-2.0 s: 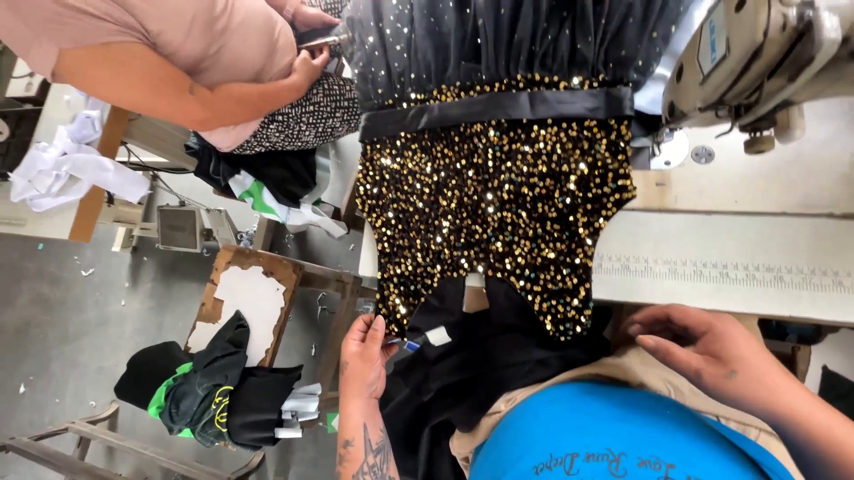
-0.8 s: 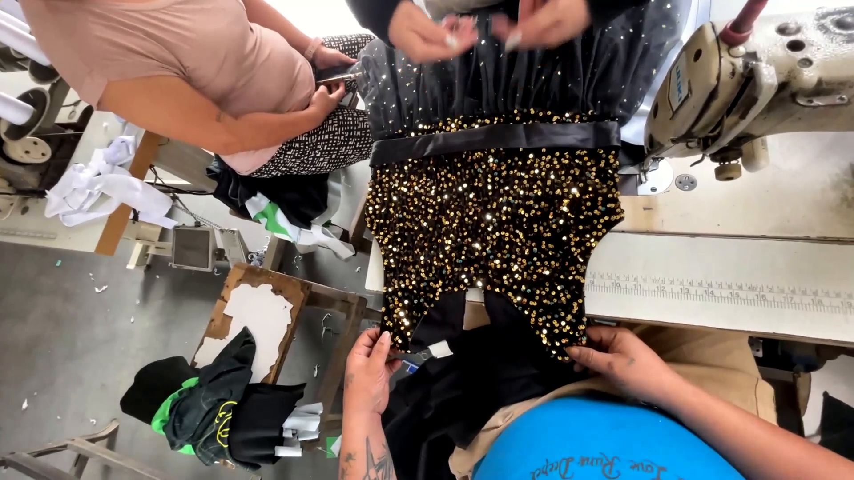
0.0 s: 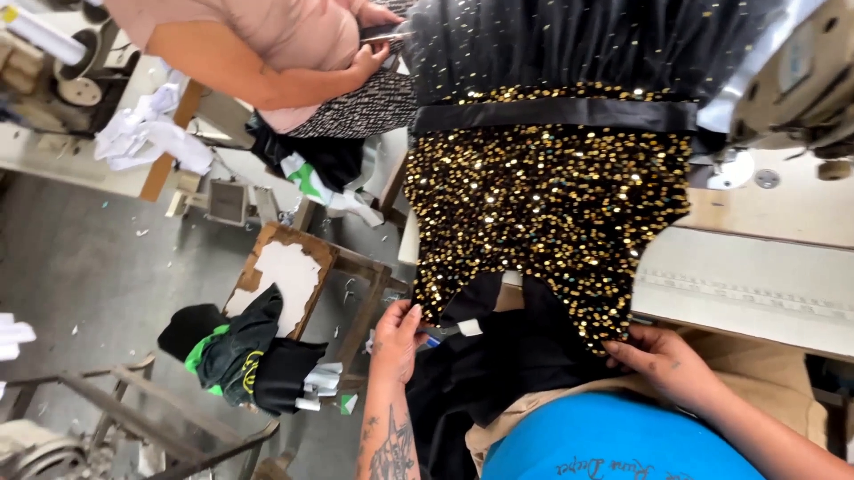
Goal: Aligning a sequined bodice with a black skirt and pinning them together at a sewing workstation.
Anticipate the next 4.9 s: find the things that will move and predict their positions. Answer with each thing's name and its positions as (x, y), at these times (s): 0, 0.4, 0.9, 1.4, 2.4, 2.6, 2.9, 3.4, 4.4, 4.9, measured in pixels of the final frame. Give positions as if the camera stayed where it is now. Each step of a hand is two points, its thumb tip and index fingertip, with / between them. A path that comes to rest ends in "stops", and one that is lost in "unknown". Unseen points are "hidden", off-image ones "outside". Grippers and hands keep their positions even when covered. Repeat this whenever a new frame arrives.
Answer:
black dress with gold sequined bodice and tulle skirt: (550, 171) (548, 169) (547, 169) (545, 169) (545, 171) (543, 167) (545, 167) (543, 170) (522, 171) (522, 181)
left hand: (416, 307)/(420, 308) (417, 308)/(418, 309) (415, 308)/(417, 307) (415, 308)/(417, 306) (414, 309)/(417, 306) (415, 308)/(416, 305) (415, 307)/(416, 305) (416, 308)/(416, 304) (407, 299)/(403, 298) (407, 305)/(408, 303)

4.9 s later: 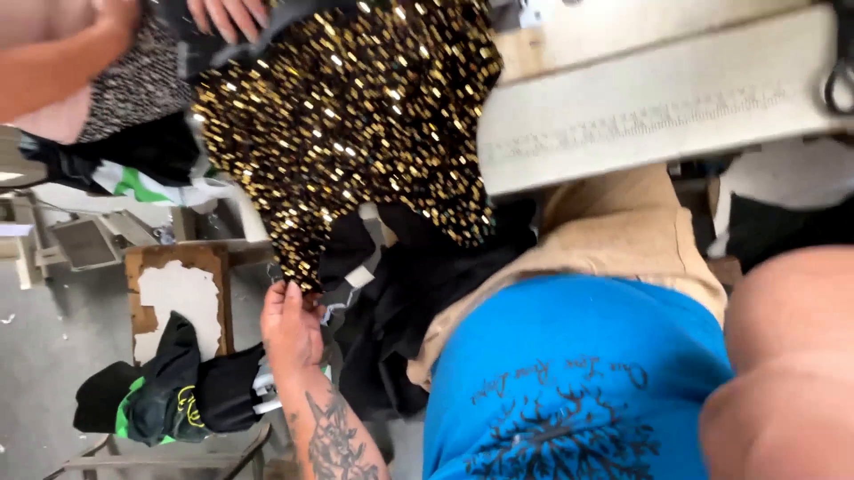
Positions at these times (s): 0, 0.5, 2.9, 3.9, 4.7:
black dress with gold sequined bodice and tulle skirt: (354, 100) (297, 121) outside (362, 73) (357, 60)
left hand: (289, 283)/(290, 281) (298, 289)/(297, 287) outside (317, 297)/(325, 295) (305, 285)/(312, 281)

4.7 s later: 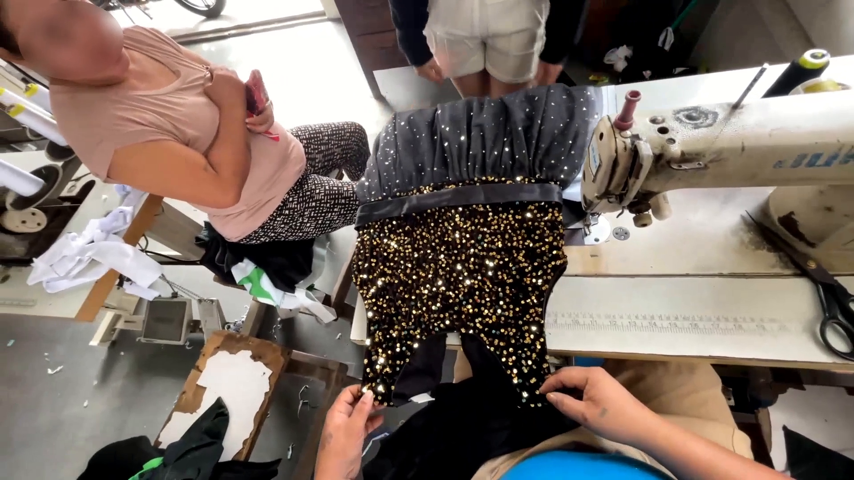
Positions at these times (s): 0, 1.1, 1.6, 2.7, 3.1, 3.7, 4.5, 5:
black dress with gold sequined bodice and tulle skirt: (463, 236) (462, 236) (462, 236) (464, 242) (463, 243) (450, 267) stops
right hand: (549, 396)/(539, 396) (549, 396)/(547, 407) (549, 396)/(547, 408) (551, 400)/(549, 411) (552, 401)/(551, 412) (555, 409)/(551, 405) (553, 409)/(559, 400) (590, 389)/(591, 381)

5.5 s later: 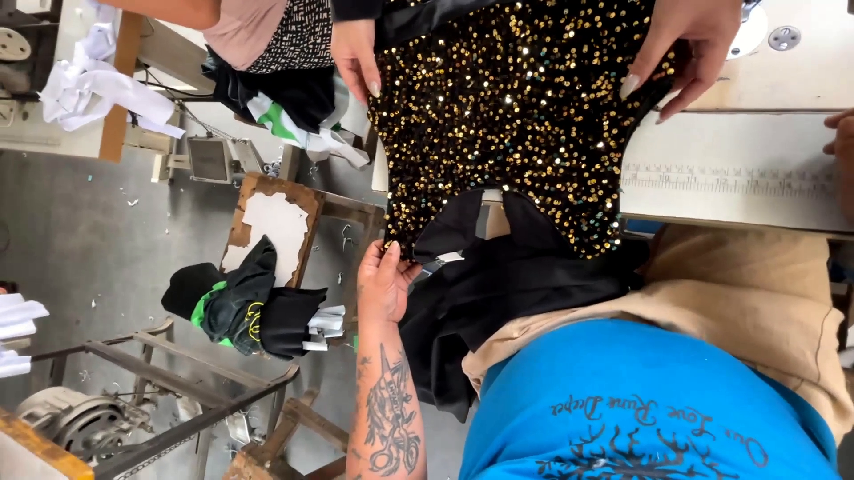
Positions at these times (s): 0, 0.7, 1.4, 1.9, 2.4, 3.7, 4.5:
black dress with gold sequined bodice and tulle skirt: (510, 96) (510, 96) (532, 78) (529, 85) (519, 77) (519, 72) (526, 51)
right hand: (851, 115)/(834, 121) (848, 128)/outside (846, 121)/(833, 121) unknown

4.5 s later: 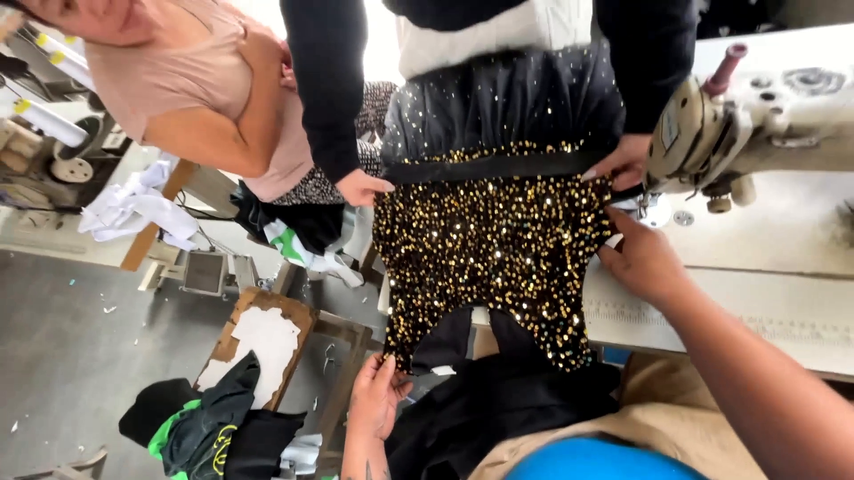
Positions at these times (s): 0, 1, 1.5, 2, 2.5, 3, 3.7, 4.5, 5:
black dress with gold sequined bodice and tulle skirt: (494, 207) (492, 219) (492, 222) (492, 222) (492, 223) (493, 221) (494, 228) (495, 210) (497, 214)
left hand: (391, 358)/(391, 357) (385, 357)/(386, 357) (382, 359)/(382, 354) (380, 359)/(378, 355) (379, 360)/(377, 355) (378, 359)/(376, 355) (380, 360)/(375, 345) (559, 360)/(552, 348) (569, 370)/(572, 367)
right hand: (604, 250)/(610, 206) (617, 223)/(610, 224) (600, 227)/(616, 227) (604, 238)/(610, 244) (609, 244)/(619, 250) (608, 246)/(615, 250) (610, 246)/(615, 248) (607, 249)/(610, 252) (613, 249)/(616, 255)

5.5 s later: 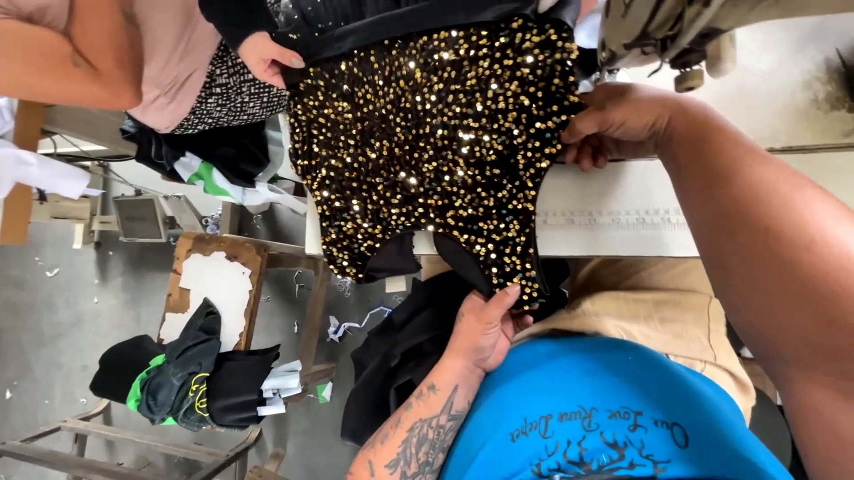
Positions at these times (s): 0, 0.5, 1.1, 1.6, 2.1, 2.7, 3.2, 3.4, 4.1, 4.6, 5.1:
black dress with gold sequined bodice and tulle skirt: (434, 120) (433, 117) (455, 123) (438, 135) (414, 134) (438, 142) (420, 147) (410, 145) (400, 155) stops
left hand: (517, 286)/(517, 278) (511, 287)/(513, 282) (269, 225)/(281, 235) (299, 149)/(287, 151) (301, 158)/(307, 164) (292, 175)/(283, 175) (295, 182)/(281, 184) (294, 186)/(292, 193) (291, 188)/(287, 189) (294, 192)/(294, 194) (294, 191)/(294, 194)
right hand: (565, 142)/(568, 149) (567, 142)/(569, 149) (582, 138)/(580, 140) (606, 141)/(601, 143) (568, 147)/(569, 153) (580, 99)/(581, 116) (601, 156)/(611, 163) (571, 165)/(577, 176) (571, 168)/(575, 168) (564, 147)/(569, 146) (543, 138)/(549, 137)

